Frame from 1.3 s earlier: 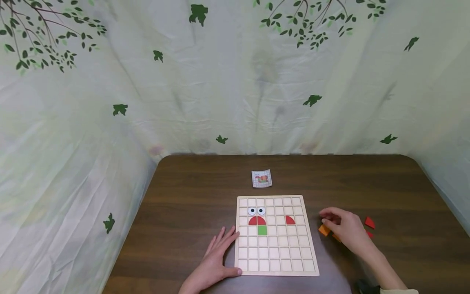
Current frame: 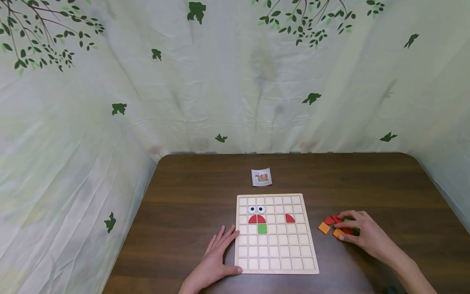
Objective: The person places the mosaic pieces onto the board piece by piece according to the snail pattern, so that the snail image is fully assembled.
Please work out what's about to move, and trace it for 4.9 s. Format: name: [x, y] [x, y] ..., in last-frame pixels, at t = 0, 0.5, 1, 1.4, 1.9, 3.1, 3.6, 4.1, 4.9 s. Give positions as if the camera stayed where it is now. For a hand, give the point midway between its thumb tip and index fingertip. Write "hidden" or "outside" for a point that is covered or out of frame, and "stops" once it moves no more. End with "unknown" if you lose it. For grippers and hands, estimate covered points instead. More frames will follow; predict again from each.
orange square tile: [339, 234] [334, 232] [334, 231] [333, 231] [332, 230] [287, 218] [279, 218] stops
right hand: [329, 233] [326, 233] [328, 231] [327, 231] [326, 231] [279, 217] [271, 216] [272, 218] [286, 219]

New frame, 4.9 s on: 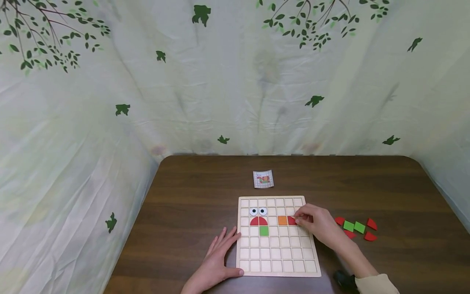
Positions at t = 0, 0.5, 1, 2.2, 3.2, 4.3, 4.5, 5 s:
red quarter-circle tile: hidden hidden [329, 222] [324, 217] [281, 220] [273, 222] stops
right hand: [288, 221] [309, 221] [320, 223] [315, 219] [272, 220] [266, 222] [269, 222] [288, 224]

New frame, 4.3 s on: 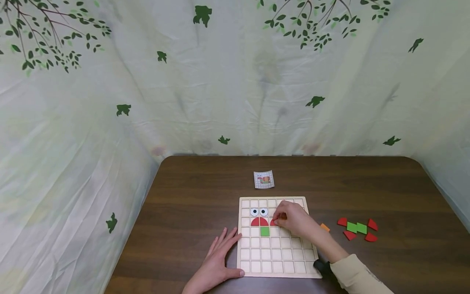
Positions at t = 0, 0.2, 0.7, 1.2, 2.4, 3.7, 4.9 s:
green square tile: [361, 229] [361, 229] [361, 229] [361, 229] [359, 229] [335, 229] [277, 238]
right hand: [267, 222] [269, 222] [289, 224] [317, 223] [347, 229] [327, 226] [269, 238]

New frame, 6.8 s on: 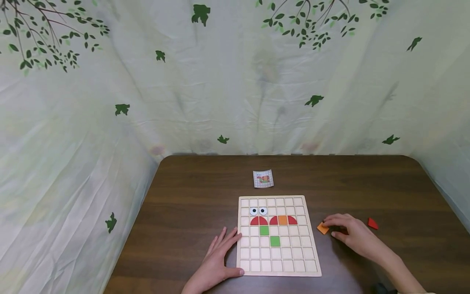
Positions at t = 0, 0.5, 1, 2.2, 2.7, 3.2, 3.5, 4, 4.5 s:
orange square tile: [323, 228] [322, 227] [320, 225] [283, 229] stops
right hand: [320, 230] [314, 229] [311, 226] [276, 229] [276, 230] [290, 230] [309, 229] [332, 225] [331, 226]

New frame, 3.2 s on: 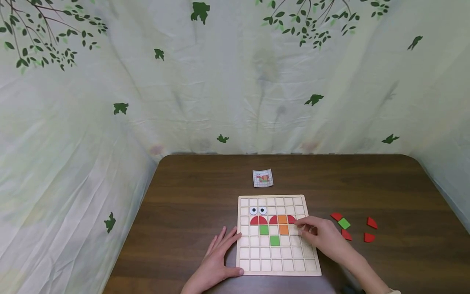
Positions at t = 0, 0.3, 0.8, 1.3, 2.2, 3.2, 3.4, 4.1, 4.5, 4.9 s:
green square tile: [344, 223] [344, 223] [345, 224] [343, 225] [342, 228] [287, 239] stops
right hand: [290, 230] [309, 229] [332, 224] [331, 226] [327, 228] [279, 240] [278, 242] [278, 242] [280, 243] [298, 243]

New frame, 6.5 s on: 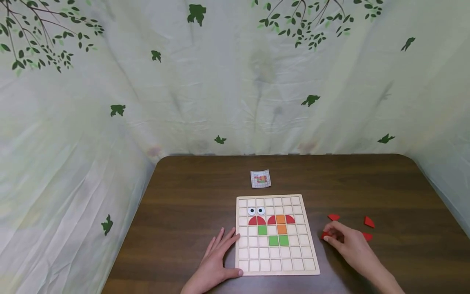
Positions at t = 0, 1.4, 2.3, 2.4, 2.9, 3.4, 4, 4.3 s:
red quarter-circle tile: [326, 234] [293, 240] stops
red quarter-circle tile: [333, 217] [333, 217] [333, 217] [334, 217] [332, 220] [329, 222] [306, 225] [295, 227]
right hand: [317, 236] [284, 240] [322, 220] [324, 218] [324, 221] [318, 223] [299, 226] [288, 228]

